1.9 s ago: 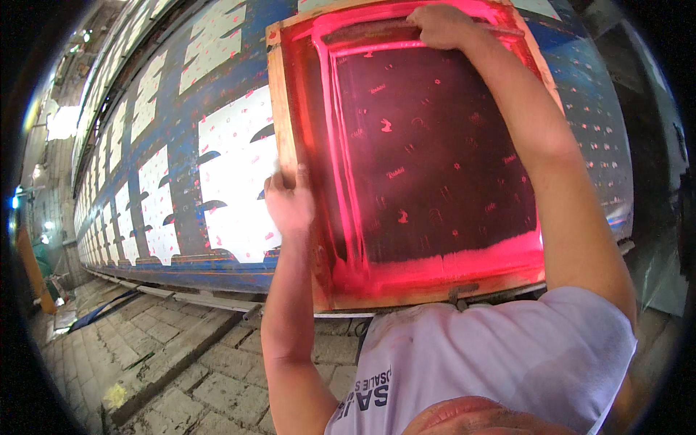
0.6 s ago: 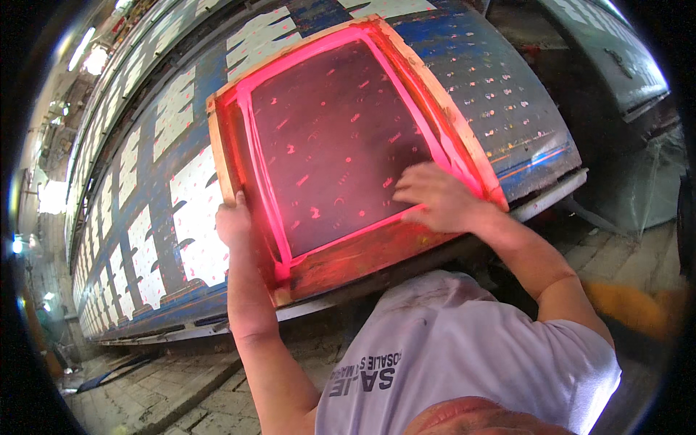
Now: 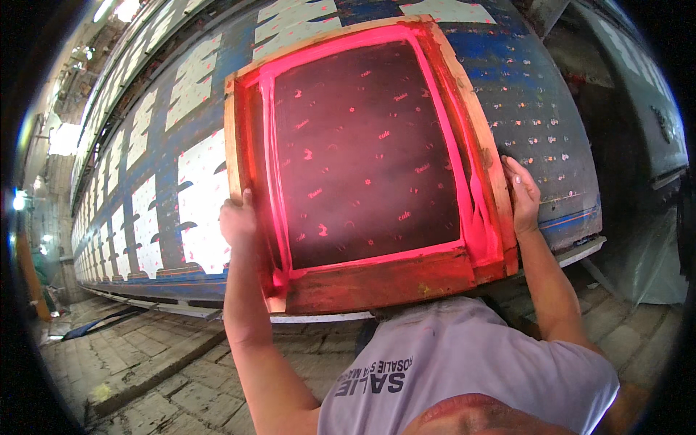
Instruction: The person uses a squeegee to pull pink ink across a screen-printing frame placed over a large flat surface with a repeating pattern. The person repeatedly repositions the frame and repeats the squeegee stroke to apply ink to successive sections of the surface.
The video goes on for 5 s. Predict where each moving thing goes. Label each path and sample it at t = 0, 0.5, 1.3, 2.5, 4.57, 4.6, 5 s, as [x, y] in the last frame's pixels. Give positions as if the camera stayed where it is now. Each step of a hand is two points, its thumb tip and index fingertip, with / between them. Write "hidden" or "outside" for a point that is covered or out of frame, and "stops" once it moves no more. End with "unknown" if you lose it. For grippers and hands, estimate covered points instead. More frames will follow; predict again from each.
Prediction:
wooden screen-printing frame with pink ink: [364, 158] [375, 155] [515, 144] [596, 173] [573, 157] [574, 157] [576, 151]
ink-stained wooden squeegee: [381, 281] [375, 278] [518, 286] [569, 285] [574, 280] [574, 278] [573, 262]
left hand: [248, 188]/[234, 206] [241, 188]/[238, 199] [310, 179]/[277, 187] [564, 179]/[492, 131] [434, 154]/[397, 127] [438, 151]/[403, 123] [449, 138]/[426, 115]
right hand: [516, 175]/[507, 158] [504, 165]/[503, 141] [598, 181]/[596, 156] [616, 199]/[616, 179] [624, 200]/[616, 181] [624, 199]/[617, 180] [625, 194]/[621, 179]

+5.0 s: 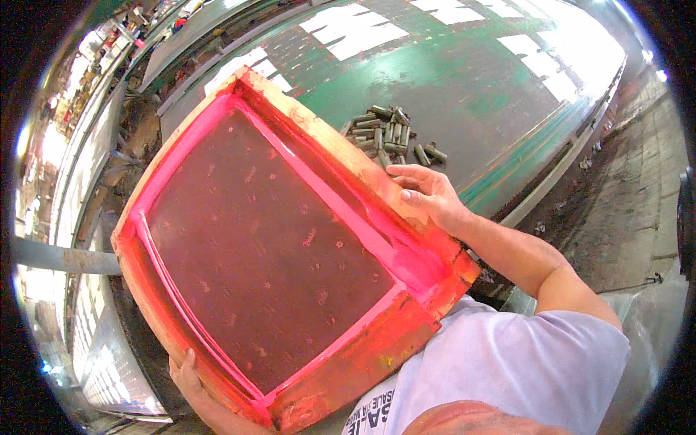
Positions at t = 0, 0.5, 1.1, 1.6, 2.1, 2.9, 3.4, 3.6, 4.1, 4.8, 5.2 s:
wooden screen-printing frame with pink ink: [272, 250] [275, 241] [277, 235] [266, 239] [262, 245] [205, 388] [202, 351] [253, 324] [361, 336] [400, 330] [401, 284]
ink-stained wooden squeegee: [357, 363] [374, 341] [361, 342] [329, 356] [306, 373] outside outside outside outside outside outside
left hand: [189, 350]/[177, 341] [195, 358]/[181, 350] [203, 336]/[189, 327] [186, 317]/[174, 305] [182, 301]/[172, 289] [147, 368]/[138, 353] [153, 343]/[145, 327] [178, 329]/[168, 313] [228, 348]/[214, 331] [245, 338]/[235, 329] [258, 334]/[250, 326]
right hand: [398, 193]/[387, 170] [393, 177]/[381, 161] [409, 184]/[398, 165] [405, 211]/[398, 190] [408, 248]/[406, 219] outside/[364, 434] outside/[389, 366] [481, 355]/[490, 296] [585, 319]/[577, 278] [608, 296]/[597, 259] outside

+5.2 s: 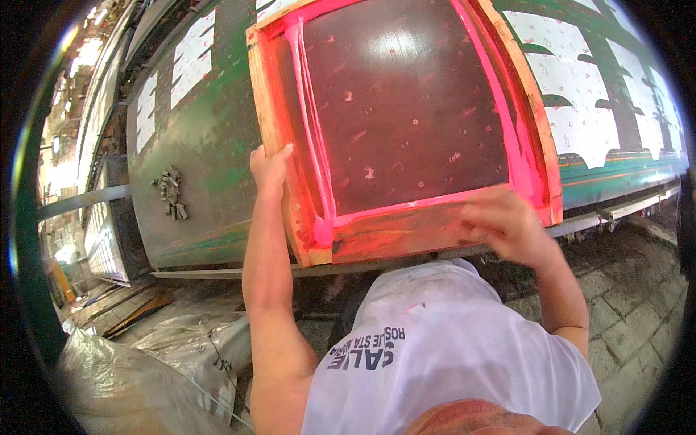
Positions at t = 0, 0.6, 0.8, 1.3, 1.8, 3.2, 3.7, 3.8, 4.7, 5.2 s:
wooden screen-printing frame with pink ink: [402, 114] [396, 115] [401, 118] [396, 110] [395, 102] [416, 106] [421, 94] [422, 89] [422, 88] [459, 75]
ink-stained wooden squeegee: [422, 231] [435, 204] [441, 218] [421, 138] [387, 9] [448, 162] [449, 200] [457, 194] [448, 197] [485, 185]
left hand: [289, 144]/[282, 143] [295, 136]/[284, 130] [299, 132]/[287, 128] [298, 129]/[288, 129] [298, 134]/[289, 134] [311, 118]/[293, 120] [306, 114]/[291, 124] [305, 114]/[290, 128] [309, 128]/[293, 134] [320, 113]/[309, 114]
right hand: [482, 227]/[471, 204] [441, 214]/[429, 195] [448, 226]/[436, 206] [429, 143]/[411, 127] [389, 14]/[374, 10] [449, 164]/[438, 156] [434, 225]/[440, 194] [448, 229]/[448, 200] [538, 123]/[539, 98] [567, 107]/[563, 86]

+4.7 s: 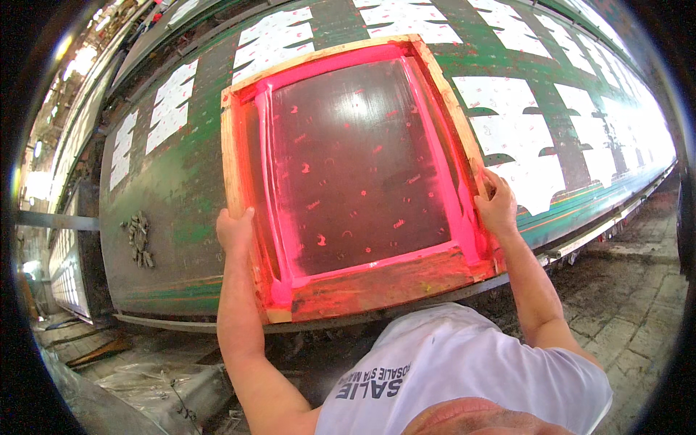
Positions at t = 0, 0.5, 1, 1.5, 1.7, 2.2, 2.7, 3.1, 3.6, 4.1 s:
wooden screen-printing frame with pink ink: [357, 172] [394, 156] [488, 138] [508, 136] [511, 136] [498, 141] [510, 145] [513, 149] [504, 143] [497, 143]
ink-stained wooden squeegee: [381, 285] [415, 274] [511, 244] [528, 236] [529, 238] [542, 234] [542, 214] [536, 232] [506, 135] [474, 56]
left hand: [250, 209]/[235, 213] [258, 197]/[249, 197] [368, 173]/[352, 173] [411, 166]/[391, 167] [413, 165]/[393, 167] [417, 164]/[399, 164] [432, 176]/[402, 170] [440, 169]/[407, 168] [437, 177]/[409, 174] [435, 190]/[409, 183]
right hand: [481, 197]/[483, 169] [513, 176]/[510, 153] [567, 160]/[564, 155] [575, 174]/[575, 155] [574, 173]/[575, 155] [552, 247]/[550, 233] [543, 229]/[535, 213] [536, 238]/[529, 224] [505, 140]/[498, 132] [476, 59]/[466, 54]

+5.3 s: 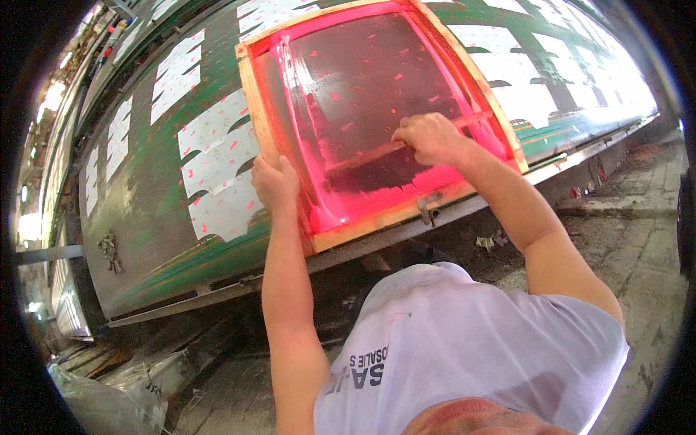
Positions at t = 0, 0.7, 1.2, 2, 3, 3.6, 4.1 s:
wooden screen-printing frame with pink ink: [375, 111] [376, 104] [385, 99] [409, 90] [503, 72] [493, 86] [505, 85]
ink-stained wooden squeegee: [411, 141] [431, 190] [414, 196] [447, 184] [543, 154] [554, 146] [553, 137]
left hand: [283, 157]/[259, 157] [276, 155]/[259, 173] [272, 162]/[257, 176] [288, 162]/[275, 162] [436, 112]/[423, 115] [444, 112]/[422, 115] [451, 105]/[427, 105]
right hand: [416, 147]/[401, 139] [443, 205]/[439, 182] [482, 123]/[485, 98] [508, 97]/[504, 78] [563, 103]/[561, 86] [568, 153]/[561, 134] [553, 148]/[545, 133]

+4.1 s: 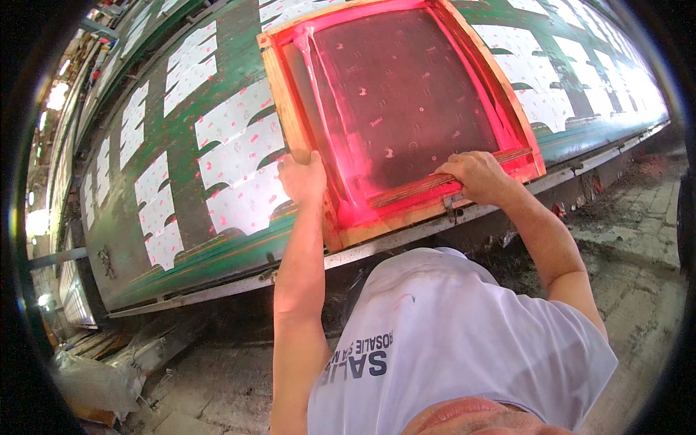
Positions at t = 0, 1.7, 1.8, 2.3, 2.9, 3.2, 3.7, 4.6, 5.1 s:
wooden screen-printing frame with pink ink: [400, 109] [387, 104] [386, 102] [394, 105] [405, 106] [404, 104] [416, 95] [434, 84] [504, 74]
ink-stained wooden squeegee: [455, 177] [365, 13] [369, 12] [409, 74] [447, 177] [450, 190] [450, 188] [479, 177] [549, 157]
left hand: [314, 153]/[291, 156] [304, 163]/[297, 172] [303, 159]/[297, 169] [303, 152]/[290, 161] [305, 145]/[286, 151] [300, 145]/[284, 158] [295, 147]/[284, 165] [315, 151]/[301, 157] [425, 119]/[412, 125]
right hand: [452, 193]/[441, 174] [372, 18]/[359, 17] [372, 16]/[360, 15] [409, 76]/[395, 74] [441, 184]/[437, 173] [441, 216]/[439, 190] [505, 118]/[507, 97] [528, 95]/[524, 80] [570, 101]/[568, 86]

